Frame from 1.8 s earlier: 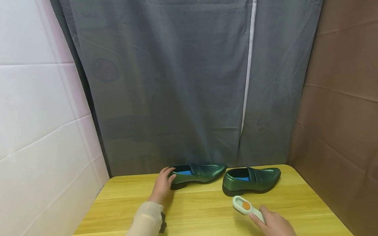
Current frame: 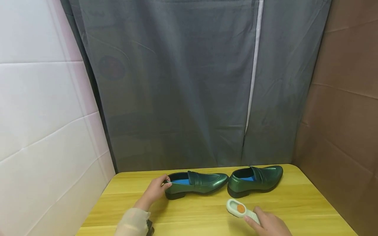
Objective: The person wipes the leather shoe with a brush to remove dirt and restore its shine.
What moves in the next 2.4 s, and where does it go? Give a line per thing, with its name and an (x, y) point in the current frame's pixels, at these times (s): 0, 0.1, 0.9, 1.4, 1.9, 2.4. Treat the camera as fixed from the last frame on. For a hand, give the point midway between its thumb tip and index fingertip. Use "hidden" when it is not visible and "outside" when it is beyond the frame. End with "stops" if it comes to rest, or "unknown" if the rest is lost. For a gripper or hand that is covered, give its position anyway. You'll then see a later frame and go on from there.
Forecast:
green leather loafer: hidden (195, 184) (194, 194) (199, 201) (205, 203) (211, 204)

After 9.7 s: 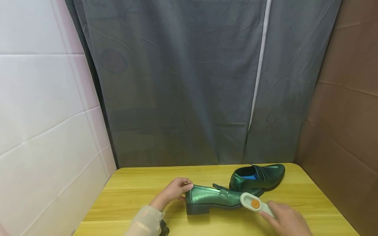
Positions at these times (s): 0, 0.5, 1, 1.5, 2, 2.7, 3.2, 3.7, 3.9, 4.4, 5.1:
white shoe brush with orange button: (256, 205) (249, 208) (235, 213) (227, 212) (219, 210) (213, 212) (198, 212) (195, 211) (193, 210) (193, 207) (203, 207)
right hand: (254, 211) (246, 212) (234, 216) (226, 214) (218, 212) (212, 212) (198, 212) (195, 211) (193, 210) (193, 207) (202, 209)

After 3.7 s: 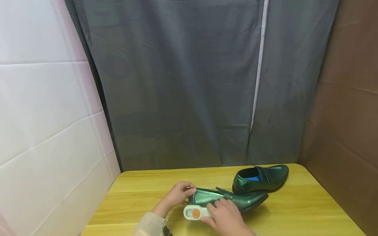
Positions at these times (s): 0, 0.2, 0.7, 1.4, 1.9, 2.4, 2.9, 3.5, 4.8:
white shoe brush with orange button: (197, 213) (196, 212) (195, 209) (205, 209) (213, 208) (221, 208) (230, 208) (239, 207) (270, 199)
right hand: (197, 213) (196, 212) (195, 209) (205, 211) (212, 211) (220, 211) (228, 212) (237, 213) (266, 208)

